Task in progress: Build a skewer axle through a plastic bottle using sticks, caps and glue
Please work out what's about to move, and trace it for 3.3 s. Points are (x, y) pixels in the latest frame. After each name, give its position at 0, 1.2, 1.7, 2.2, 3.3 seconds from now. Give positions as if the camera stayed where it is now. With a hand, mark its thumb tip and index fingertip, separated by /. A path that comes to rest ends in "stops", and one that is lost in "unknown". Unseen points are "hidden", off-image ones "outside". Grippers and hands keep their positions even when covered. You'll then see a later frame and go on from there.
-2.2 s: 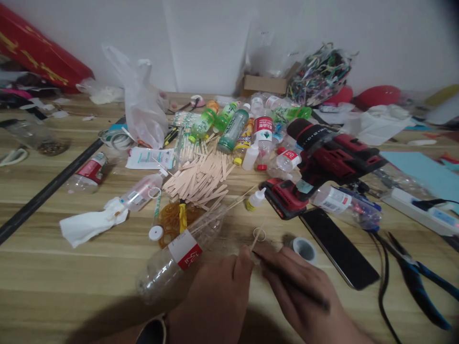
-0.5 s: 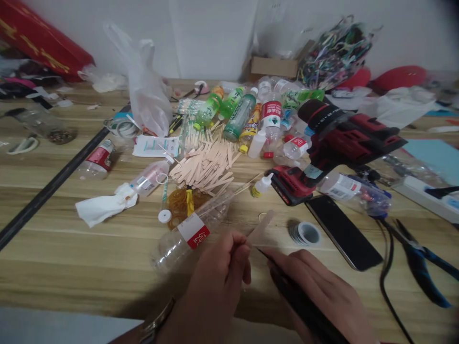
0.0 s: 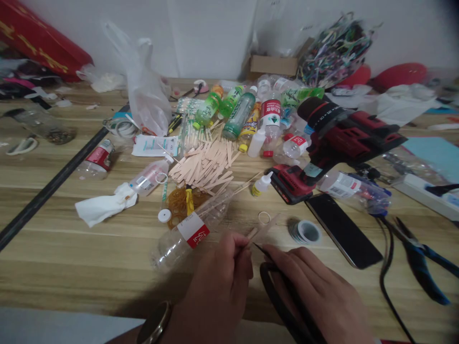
black scissors: (287, 296) (311, 269) (307, 263) (286, 283) (295, 250)
flat wooden craft stick: (258, 236) (262, 238) hidden hidden (260, 225)
left hand: (245, 247)/(251, 256) (243, 262)/(256, 247) unknown
right hand: (276, 271)/(261, 249) (282, 265)/(266, 268) (284, 247)/(269, 257) (293, 248)/(269, 237) (266, 234)/(271, 250)

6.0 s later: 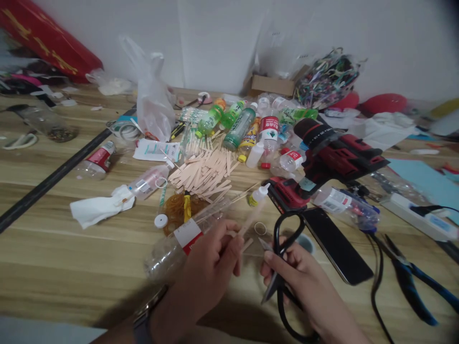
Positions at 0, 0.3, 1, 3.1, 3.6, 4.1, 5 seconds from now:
black scissors: (285, 272) (271, 269) (282, 254) (274, 233) stops
flat wooden craft stick: (249, 223) (254, 233) (250, 247) hidden hidden (307, 277) (281, 237)
clear bottle with red and white label: (184, 241) (184, 241) (184, 241) (194, 230) (178, 251) (161, 270) hidden
thin bamboo skewer: (221, 205) (221, 205) (221, 205) (221, 205) (249, 191) (238, 200) (254, 241)
left hand: (240, 235)/(243, 237) (251, 245)/(254, 257) (246, 263)/(242, 279) (185, 239)/(203, 225) (243, 201)/(236, 201) (222, 204)/(222, 210) (221, 248)/(226, 260)
right hand: (260, 248)/(265, 257) (251, 251)/(253, 239) (274, 245)/(272, 238) unknown

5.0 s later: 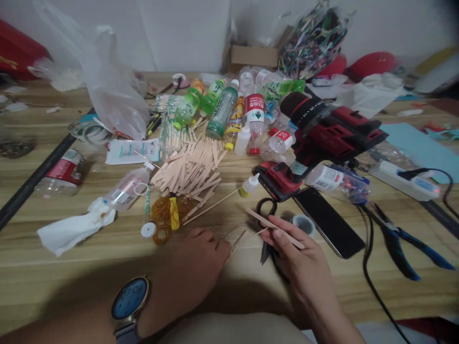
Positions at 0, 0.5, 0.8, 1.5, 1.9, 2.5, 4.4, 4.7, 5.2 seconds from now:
black scissors: (268, 229) (268, 229) (268, 229) (268, 229) (268, 229) (268, 229) (298, 262) (342, 275) (277, 253)
flat wooden craft stick: (275, 228) (274, 228) (275, 229) (274, 232) (273, 219) (269, 229) (215, 231) (239, 239) (242, 241)
thin bamboo skewer: (247, 239) (247, 239) (248, 238) (246, 246) (236, 231) (224, 240) hidden hidden hidden
left hand: (215, 249)/(222, 259) (216, 252)/(225, 259) (216, 253)/(225, 260) (222, 256)/(227, 267) unknown
right hand: (272, 227)/(268, 218) (269, 227)/(266, 219) (269, 229)/(268, 221) (271, 235)/(276, 242) (274, 233)/(276, 231) (269, 245)/(263, 242) (281, 276)/(280, 263) (281, 268)/(271, 267) (263, 264)/(259, 261)

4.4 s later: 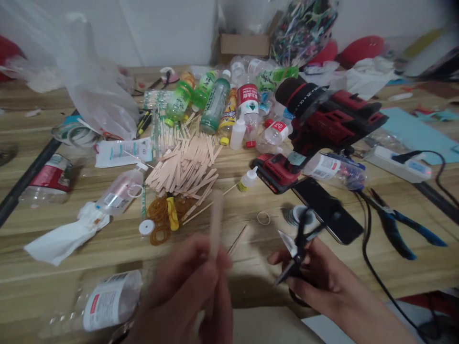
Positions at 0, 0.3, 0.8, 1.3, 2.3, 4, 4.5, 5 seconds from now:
black scissors: (301, 253) (344, 266) (277, 249) (278, 252) (280, 260) (271, 236) (267, 241) (265, 264)
flat wooden craft stick: (215, 229) (240, 236) (244, 237) (244, 240) (246, 240) (243, 225) (241, 221) (241, 221)
left hand: (226, 249)/(235, 252) (235, 249)/(243, 262) (235, 256)/(240, 273) (235, 259)/(238, 275) (234, 259)/(240, 274) (227, 259)/(236, 239) (222, 256)/(234, 237) (225, 256)/(233, 237)
right hand: (285, 269)/(284, 256) (286, 262)/(275, 261) (267, 259)/(263, 256) (267, 261)/(262, 255) (272, 266)/(260, 257) (250, 240)/(256, 266) (259, 237)/(254, 248) (264, 239)/(252, 241)

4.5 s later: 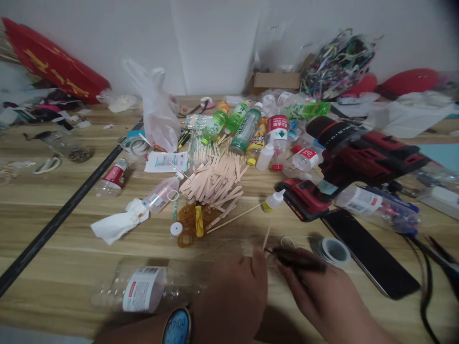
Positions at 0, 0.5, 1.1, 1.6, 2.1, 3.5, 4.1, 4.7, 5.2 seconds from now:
black scissors: (296, 260) (294, 279) (302, 279) (287, 290) (315, 297) (336, 297) (329, 273) (336, 255) (355, 281)
flat wooden craft stick: (265, 241) (265, 241) (268, 245) hidden hidden hidden (283, 252) (285, 251) (298, 270)
right hand: (286, 258)/(278, 271) (291, 260)/(276, 262) (268, 258)/(279, 288) (298, 269)/(278, 254) (307, 270)/(286, 262) (295, 274)/(284, 278) (290, 268)/(286, 284) (310, 243)/(305, 265) (311, 273)/(306, 299)

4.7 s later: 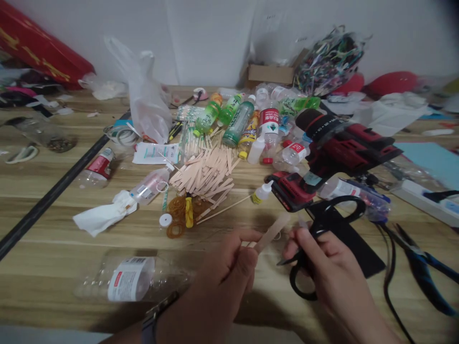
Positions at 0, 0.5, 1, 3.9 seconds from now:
black scissors: (316, 239) (331, 261) (256, 247) (291, 288)
flat wooden craft stick: (269, 235) (280, 253) (217, 233) (214, 238)
flat wooden craft stick: (253, 243) (253, 243) (253, 243) (258, 230)
left hand: (256, 244)/(264, 252) (260, 260)/(257, 277) (198, 241)/(206, 248) (236, 264)/(248, 248)
right hand: (293, 229)/(288, 250) (292, 256)/(287, 280) (255, 254)/(249, 252) (278, 257)/(265, 253)

